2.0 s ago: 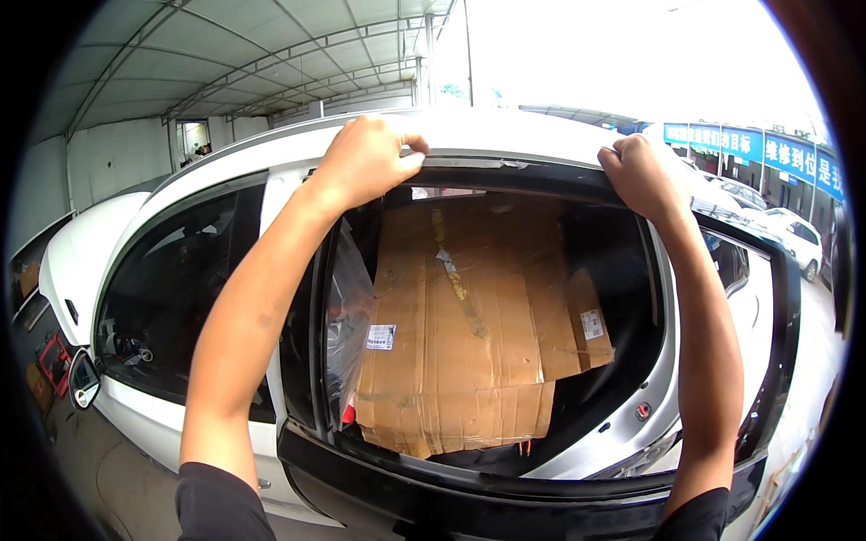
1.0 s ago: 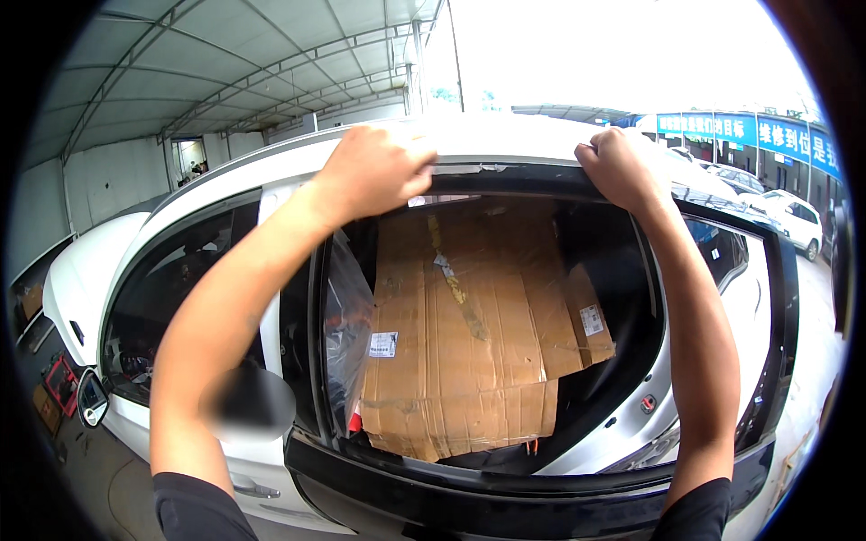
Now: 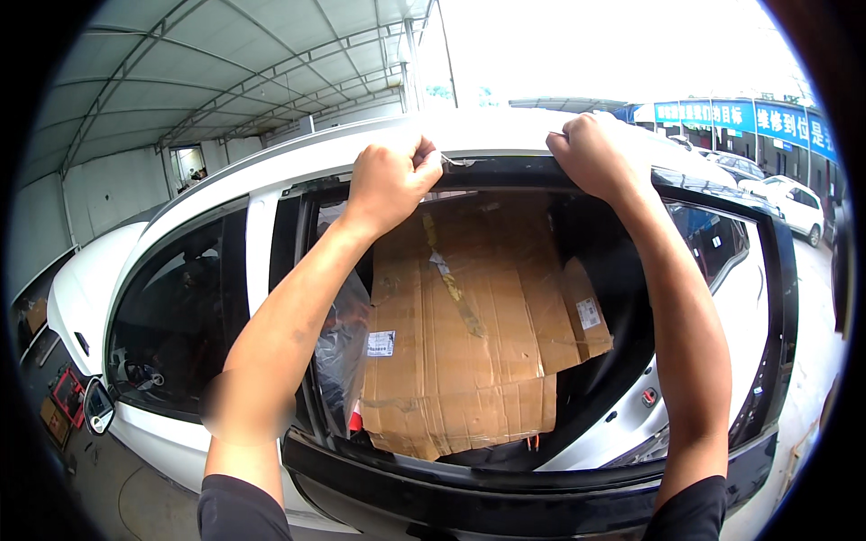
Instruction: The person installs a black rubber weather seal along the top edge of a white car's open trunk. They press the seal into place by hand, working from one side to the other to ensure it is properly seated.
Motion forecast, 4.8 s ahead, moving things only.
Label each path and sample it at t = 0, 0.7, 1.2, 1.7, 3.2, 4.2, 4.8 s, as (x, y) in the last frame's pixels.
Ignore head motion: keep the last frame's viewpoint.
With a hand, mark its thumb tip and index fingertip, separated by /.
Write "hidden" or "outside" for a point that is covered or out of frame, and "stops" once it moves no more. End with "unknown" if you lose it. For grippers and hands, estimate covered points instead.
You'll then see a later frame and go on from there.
gray adhesive tape strip: (453, 161) (423, 160) (380, 141) hidden hidden hidden hidden
left hand: (434, 158)/(425, 158) (411, 145)/(409, 153) (407, 137)/(391, 128) (439, 164)/(423, 160) (452, 162)/(427, 159) (442, 149)/(413, 164) (417, 163)/(402, 169)

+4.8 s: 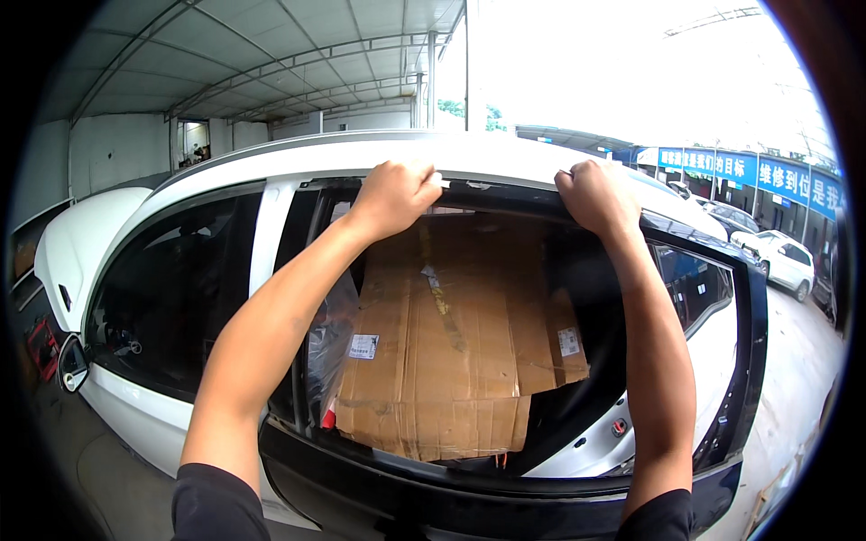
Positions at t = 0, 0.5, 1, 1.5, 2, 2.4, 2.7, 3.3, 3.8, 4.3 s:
black car door: (476, 506) (474, 507) (469, 505) (470, 507) (453, 505) (445, 503) stops
left hand: (438, 178)/(423, 182) (349, 159)/(355, 171) (262, 525)/(254, 524) (466, 195)/(445, 175) (460, 176)/(458, 179) stops
right hand: (562, 174)/(579, 189) (562, 173)/(578, 188) (568, 174)/(582, 189) (569, 175)/(581, 188) (483, 192)/(513, 183) (482, 179)/(504, 179) (490, 175)/(508, 181) (493, 176)/(510, 176) (476, 171)/(504, 178) (486, 166)/(504, 164)

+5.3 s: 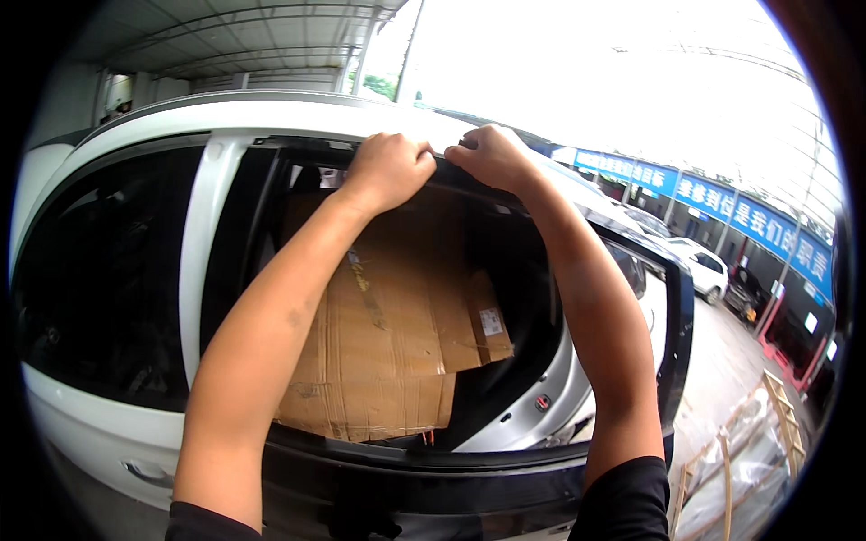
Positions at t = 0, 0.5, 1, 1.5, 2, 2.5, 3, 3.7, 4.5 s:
black car door: (422, 490) (435, 496) (421, 499) (424, 501) (425, 500) (428, 503) (431, 507) (433, 508) (438, 510)
thin metal blade: (463, 142) (455, 130) (468, 127) (471, 126) (465, 127) (477, 128) (485, 131) stops
right hand: (459, 151)/(472, 155) (455, 159)/(453, 165) (467, 166)/(462, 169) (467, 164)/(462, 167) (464, 162)/(459, 167) (472, 165)/(466, 167) (492, 168)/(474, 167) (489, 169)/(473, 170) (486, 172)/(478, 173)

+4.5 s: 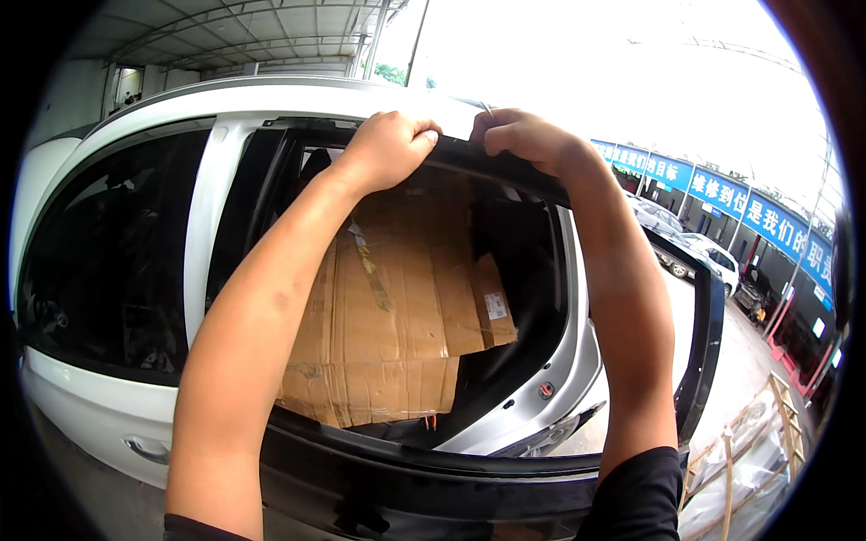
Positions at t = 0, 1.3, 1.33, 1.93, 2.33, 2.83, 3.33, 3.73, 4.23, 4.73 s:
black car door: (428, 490) (429, 493) (429, 492) (438, 493) (456, 499) (486, 502) (485, 504) (483, 501) (482, 495) (477, 495)
thin metal blade: (487, 108) (481, 107) (479, 107) (485, 103) (469, 103) (458, 94) (458, 93) (461, 92) (458, 99) (452, 101)
left hand: (432, 134)/(434, 131) (433, 132)/(432, 128) (432, 132)/(431, 128) (433, 134)/(434, 132) (406, 120)/(395, 119) (417, 133)/(406, 129) (420, 127)/(419, 128) (426, 127)/(420, 130) (423, 136)/(418, 133) (407, 132)/(411, 130)
right hand: (483, 149)/(475, 150) (475, 141)/(473, 147) (473, 140)/(472, 147) (484, 137)/(477, 145) (481, 125)/(476, 131) (479, 131)/(471, 129) (471, 133)/(473, 130) (481, 135)/(476, 129) stops

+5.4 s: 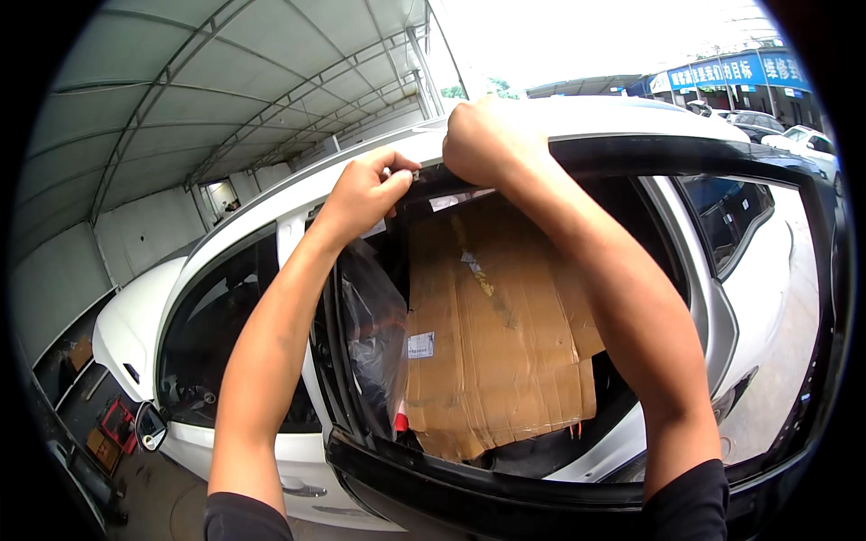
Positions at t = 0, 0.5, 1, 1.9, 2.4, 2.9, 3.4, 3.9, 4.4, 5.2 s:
black car door: (539, 519) (535, 521) (532, 516) (520, 522) (517, 520) (524, 526) (509, 509) (489, 509) (436, 513) (440, 523)
thin metal blade: (432, 128) (432, 131) hidden hidden (458, 134) hidden hidden hidden hidden (487, 129)
left hand: (412, 176)/(415, 174) (413, 172)/(413, 171) (419, 174)/(418, 174) (419, 174)/(422, 173) (420, 176)/(414, 170) (402, 180)/(395, 179) outside (348, 275)/(348, 270) (406, 176)/(412, 169) (409, 175)/(414, 173)
right hand: (469, 143)/(473, 147) (466, 138)/(478, 146) (468, 137)/(481, 146) (478, 135)/(486, 140) (478, 138)/(487, 144) (473, 135)/(487, 142) (474, 137)/(490, 143) (476, 134)/(500, 139) (483, 134)/(525, 145) (484, 133)/(519, 142)

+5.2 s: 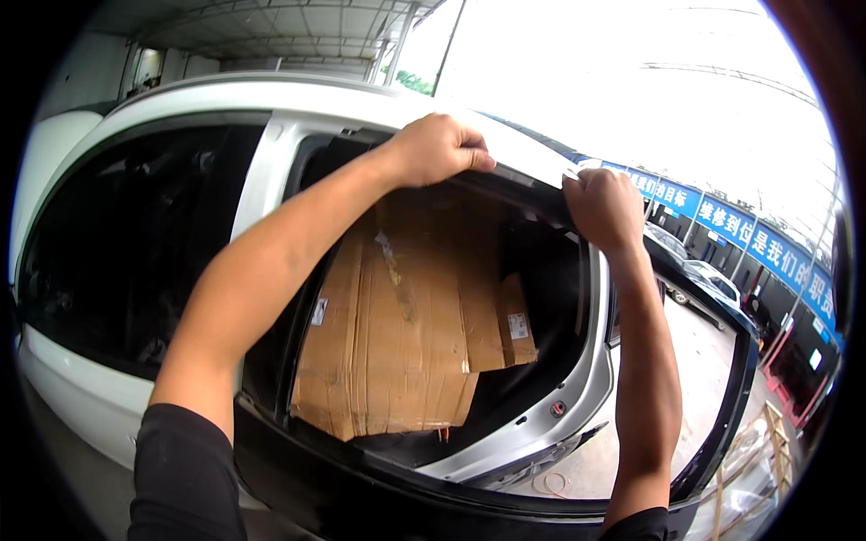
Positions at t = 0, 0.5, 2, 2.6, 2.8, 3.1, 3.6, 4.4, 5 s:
black car door: (426, 517) (410, 524) (421, 530) (423, 531) (424, 530) (425, 529) (428, 525) (427, 522) (409, 515)
thin metal blade: (570, 174) (588, 182) (588, 181) (585, 182) (586, 180) (582, 180) (582, 180) (580, 180) hidden
left hand: (494, 166)/(483, 162) (505, 173)/(498, 168) (519, 178)/(507, 173) (516, 179)/(506, 172) (524, 176)/(511, 171) (524, 164)/(506, 166) (528, 177)/(512, 174) (530, 165)/(510, 163) (490, 145)/(477, 160)
right hand: (571, 178)/(581, 197) (586, 185)/(596, 204) (585, 185)/(597, 204) (584, 185)/(595, 207) (585, 183)/(597, 205) (583, 182)/(594, 202) (580, 182)/(593, 203) (582, 177)/(592, 199) (531, 189)/(553, 192)

